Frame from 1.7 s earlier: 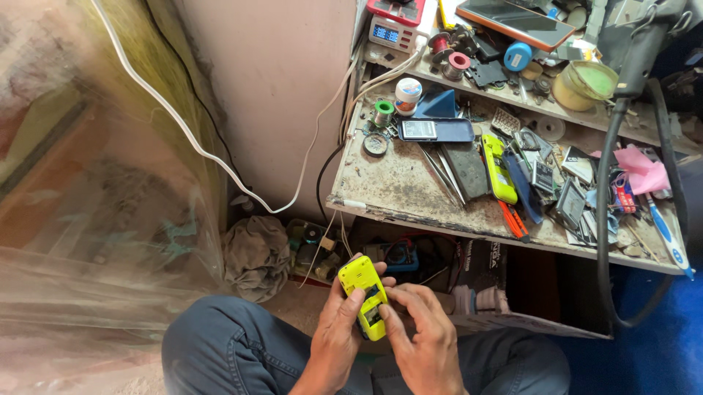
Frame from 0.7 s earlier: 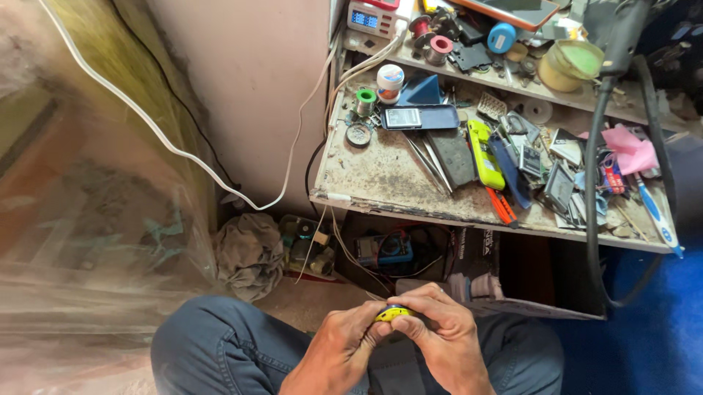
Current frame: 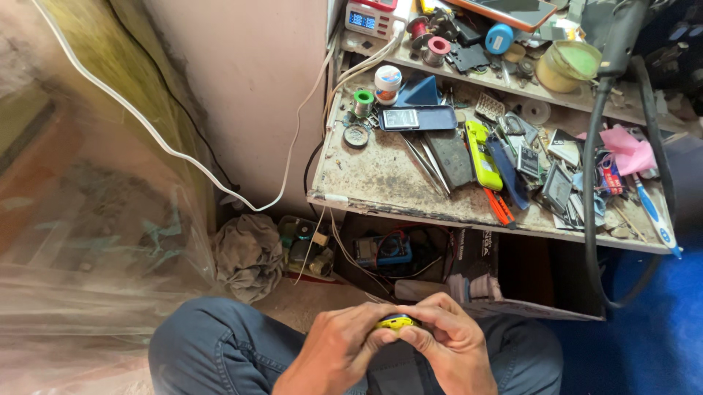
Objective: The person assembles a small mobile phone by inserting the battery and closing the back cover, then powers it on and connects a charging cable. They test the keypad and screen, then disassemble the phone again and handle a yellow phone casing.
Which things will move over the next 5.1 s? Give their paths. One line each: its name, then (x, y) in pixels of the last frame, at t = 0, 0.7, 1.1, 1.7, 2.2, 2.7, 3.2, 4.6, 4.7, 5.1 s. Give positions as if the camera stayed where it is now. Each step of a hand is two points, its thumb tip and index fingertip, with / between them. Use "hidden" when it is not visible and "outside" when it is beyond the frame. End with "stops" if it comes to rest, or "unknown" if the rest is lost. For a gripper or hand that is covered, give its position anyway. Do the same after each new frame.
yellow phone with open back: (397, 323) (398, 341) (399, 350) (410, 329) (407, 327) (406, 340) (400, 330) (395, 309) stops
left hand: (389, 333)/(393, 313) (391, 350)/(393, 322) (395, 351)/(394, 333) (390, 342)/(393, 316) (385, 330)/(391, 310) (392, 341)/(395, 326) (383, 342)/(386, 317) (385, 309)/(388, 288) (388, 332)/(382, 295) (371, 326)/(374, 299)
right hand: (403, 332)/(399, 310) (401, 351)/(406, 331) (402, 358)/(407, 344) (417, 336)/(415, 317) (402, 330)/(403, 313) (396, 338)/(407, 326) (400, 341)/(404, 319) (398, 308)/(395, 297) (411, 310)/(405, 298) (422, 325)/(419, 302)

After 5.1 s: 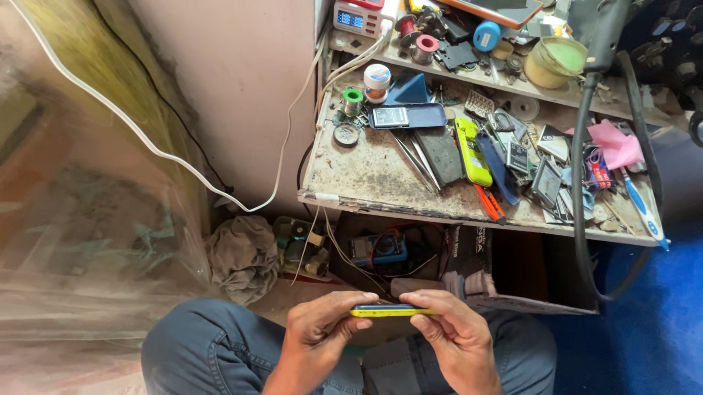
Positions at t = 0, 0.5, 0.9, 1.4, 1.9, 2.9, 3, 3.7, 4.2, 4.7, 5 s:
yellow phone with open back: (392, 311) (330, 280) (296, 200) (300, 212) (303, 217) (306, 239) (306, 238) (319, 223) (327, 212) (291, 203) (296, 203)
dark blue phone cover with battery in it: (408, 116) (408, 116) (408, 116) (408, 116) (408, 116) (408, 116) (408, 116) (408, 116) (419, 120) (387, 177) (378, 179)
orange-handled cutters: (489, 202) (489, 202) (489, 202) (474, 174) (497, 201) stops
small silver glue tube: hidden hidden hidden hidden (510, 166) (517, 181) (530, 180) (524, 152) (448, 144) (420, 207) (410, 181)
left hand: (366, 324)/(369, 298) (332, 268)/(344, 244) (279, 171)/(318, 153) (286, 188)/(317, 171) (293, 196)/(320, 174) (301, 220)/(325, 195) (300, 219)/(324, 193) (313, 203)/(340, 180) (318, 192)/(350, 171) (271, 183)/(311, 157) (281, 184)/(317, 159)
right hand: (417, 323)/(413, 300) (428, 292)/(425, 274) (546, 202)/(554, 191) (485, 191)/(498, 173) (525, 183)/(528, 166) (524, 201)/(544, 200) (539, 194)/(559, 190) (548, 104)/(529, 114) (448, 150)/(445, 134) (416, 206)/(412, 194) (383, 183)/(405, 165)

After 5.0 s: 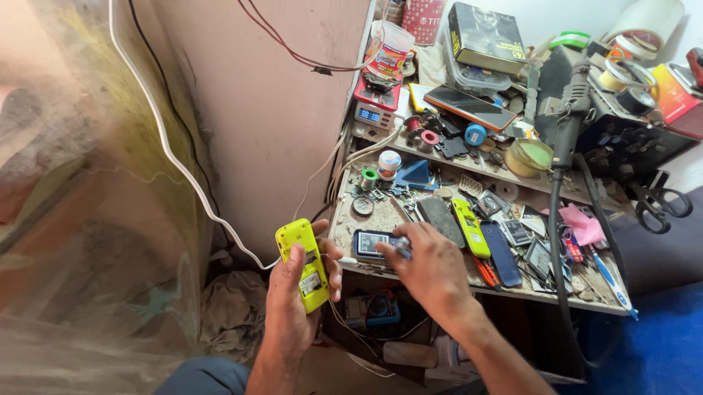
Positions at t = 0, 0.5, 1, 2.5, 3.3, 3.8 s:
small silver glue tube: (403, 248) (379, 236) (401, 224) hidden hidden (376, 248)
left hand: (293, 247)/(323, 225) (301, 249)/(327, 229) (307, 253)/(332, 232) (295, 253)/(322, 233) (293, 248)/(318, 230) (302, 256)/(326, 236)
right hand: (379, 249)/(399, 233) (359, 250)/(394, 245) (383, 229)/(412, 224) (610, 333)/(614, 324) (562, 339)/(560, 328) (353, 254)/(380, 243)

